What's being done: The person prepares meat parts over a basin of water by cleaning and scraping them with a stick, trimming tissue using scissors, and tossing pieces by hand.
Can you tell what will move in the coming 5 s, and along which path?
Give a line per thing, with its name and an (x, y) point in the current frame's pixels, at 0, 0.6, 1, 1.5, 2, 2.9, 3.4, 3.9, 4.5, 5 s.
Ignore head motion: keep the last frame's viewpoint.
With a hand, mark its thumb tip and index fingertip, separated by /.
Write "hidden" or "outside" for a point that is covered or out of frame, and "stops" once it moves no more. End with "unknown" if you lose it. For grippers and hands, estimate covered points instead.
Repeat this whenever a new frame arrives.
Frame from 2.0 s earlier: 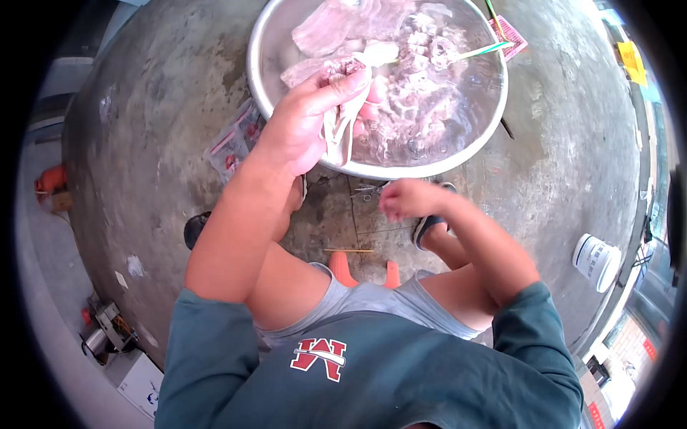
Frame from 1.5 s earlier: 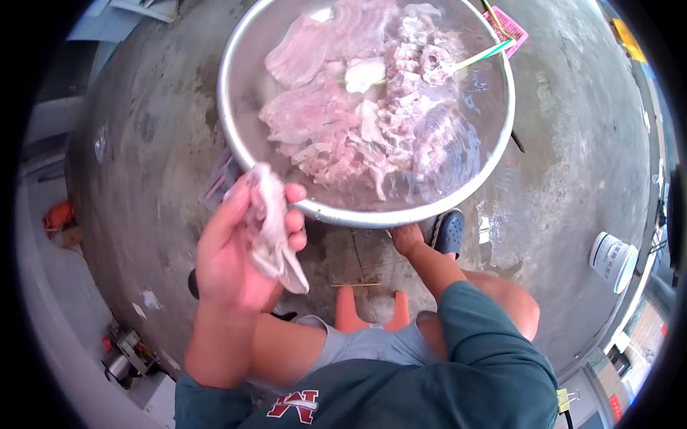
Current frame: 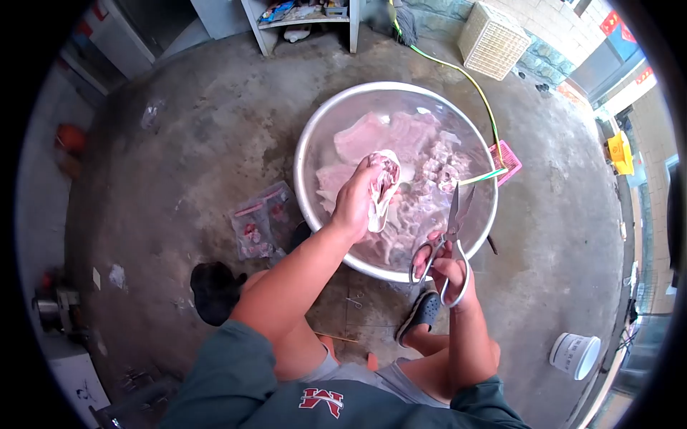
large metal scissors: (450, 240) (420, 250) (419, 249) (423, 247) (424, 246) (434, 247) (437, 245) (436, 248) (441, 251) (477, 237)
pale duck head piece: (382, 187) (408, 193) (411, 195) (414, 194) (413, 193) (413, 203) (411, 200) (407, 201) (401, 205) (401, 218)
left hand: (373, 165)/(389, 158) (404, 181)/(417, 170) (408, 183)/(421, 174) (410, 195)/(423, 181) (408, 201)/(418, 182) (408, 223)/(420, 183) (403, 222)/(418, 183) (399, 225)/(412, 185) (392, 222)/(409, 190) (394, 226)/(413, 198)
right hand: (436, 263)/(432, 237) (417, 268)/(405, 254) (421, 264)/(406, 254) (431, 251)/(408, 253) (433, 245)/(415, 261) (436, 250)/(420, 258) (439, 250)/(425, 257) (437, 260)/(424, 260) (438, 255)/(444, 273) (470, 239)/(463, 234)

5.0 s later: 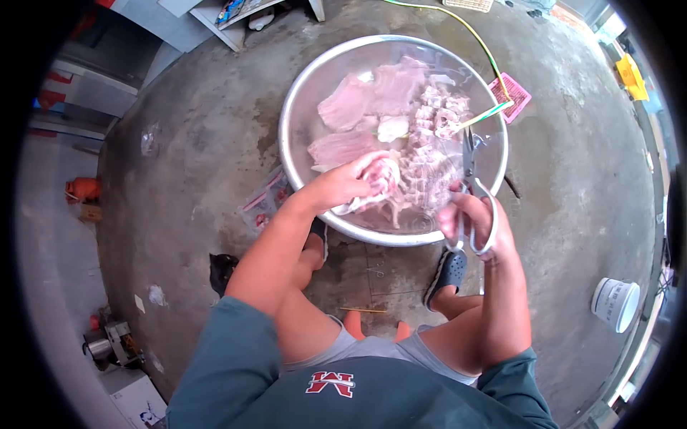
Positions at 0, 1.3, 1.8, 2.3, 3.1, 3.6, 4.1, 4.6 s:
large metal scissors: (470, 188) (449, 201) (424, 208) (405, 216) (406, 213) stops
pale duck head piece: (377, 180) (412, 171) (373, 142) (365, 133) (369, 128) stops
left hand: (368, 192)/(388, 155) (403, 149)/(427, 161) (367, 133)/(385, 137) (367, 136)/(376, 131) (379, 141)/(382, 132) (378, 141)/(375, 128) stops
right hand: (459, 192)/(453, 186) (431, 193)/(444, 169) (414, 227)/(410, 212) (399, 229)/(397, 227) (392, 226)/(396, 223) (387, 223)/(394, 224) (390, 221)/(399, 220) (397, 222)/(404, 222)

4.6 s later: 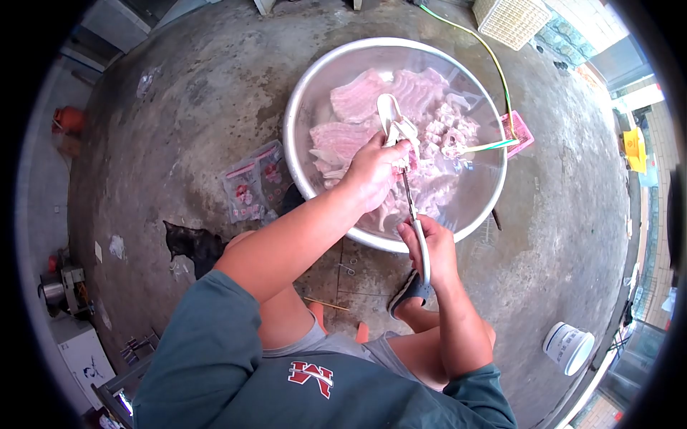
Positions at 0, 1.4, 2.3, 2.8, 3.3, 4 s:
left hand: (406, 142)/(407, 133) (409, 126)/(411, 139) stops
right hand: (401, 229)/(406, 230) (396, 232)/(395, 237) (397, 238)/(400, 241) (394, 231)/(397, 238) stops

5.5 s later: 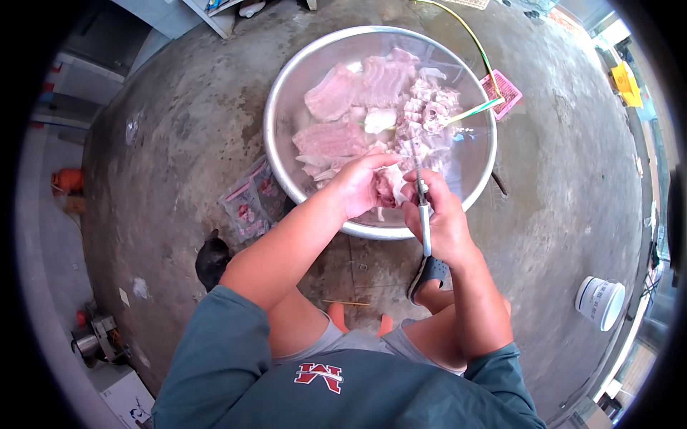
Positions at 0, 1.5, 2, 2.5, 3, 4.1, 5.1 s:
large metal scissors: (422, 198) (435, 175) (444, 170) (389, 212) (392, 210) (391, 208) (433, 185)
pale duck head piece: (392, 184) (389, 187) (398, 189) (359, 145) (366, 149) (366, 147) (392, 183)
left hand: (398, 154)/(404, 152) (388, 157)/(401, 155) (399, 163)/(411, 162) (347, 117)/(355, 118) (356, 122)/(362, 125) (359, 124)/(365, 129) (389, 152)/(407, 166)
right hand: (405, 208)/(406, 176) (406, 187)/(416, 159) (417, 176)/(429, 159) (382, 232)/(380, 225) (378, 227)/(381, 219) (375, 222)/(383, 221) (397, 197)/(419, 161)

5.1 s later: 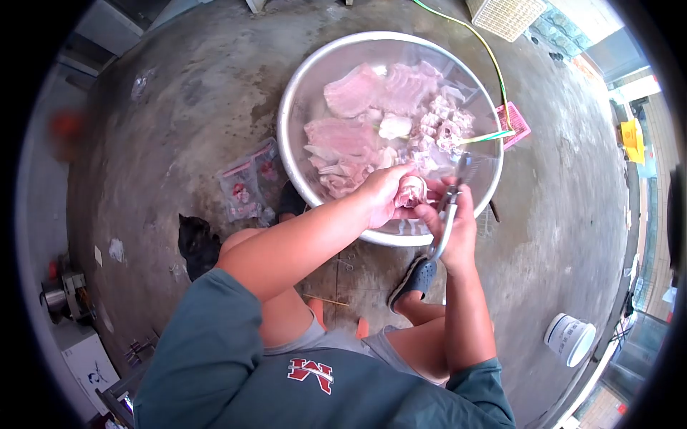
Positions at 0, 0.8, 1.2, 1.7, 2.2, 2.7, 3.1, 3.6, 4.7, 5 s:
large metal scissors: (452, 202) (461, 190) (462, 193) (486, 194) (486, 211) (486, 203) (480, 201) (486, 200) (482, 207) (479, 202)
pale duck head piece: (411, 192) (427, 199) (425, 203) (379, 203) (357, 202) (367, 189) (375, 169) (368, 181) (346, 15) hidden
left hand: (413, 162)/(427, 179) (435, 186)/(438, 167) (425, 189)/(439, 172) (387, 191)/(391, 182) (368, 180)/(366, 176) (366, 169)/(366, 172) (374, 145)/(382, 152) (374, 165)/(377, 175) outside outside
right hand: (417, 207)/(442, 177) (437, 194)/(442, 185) (441, 197)/(443, 185) (467, 195)/(470, 186) (465, 219)/(471, 206) (465, 210)/(470, 199) (459, 212)/(466, 197) (462, 210)/(470, 197) (464, 212)/(471, 200) (459, 209)/(467, 195)

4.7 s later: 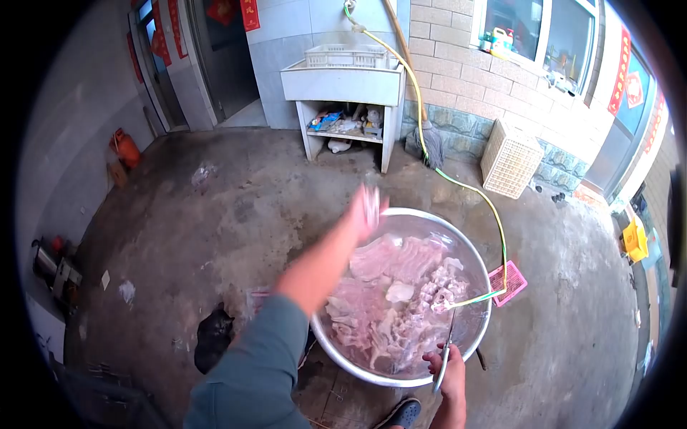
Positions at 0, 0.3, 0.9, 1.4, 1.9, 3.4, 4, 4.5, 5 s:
large metal scissors: (447, 352) (444, 348) (453, 350) (448, 352) (436, 351) (460, 337) (454, 344) (441, 341) (446, 347)
pale duck head piece: (371, 206) (350, 24) hidden hidden hidden hidden hidden hidden hidden
pink duck head piece: hidden hidden hidden hidden (360, 327) (429, 342) (382, 326) (357, 27) hidden
left hand: (360, 185)/(376, 191) (362, 147)/(357, 155) (351, 324)/(348, 325) (358, 333)/(358, 323) (359, 335)/(357, 318) (427, 335)/(438, 334) (382, 320)/(386, 320) (366, 173)/(370, 184) (344, 303)/(347, 302)
right hand: (430, 355)/(439, 348) (426, 353)/(437, 344) (434, 353)/(444, 346) (427, 359)/(438, 350) (417, 359)/(428, 349) (441, 338)/(448, 334) (436, 344)/(446, 340) (422, 345)/(432, 338) (426, 355)/(435, 346)

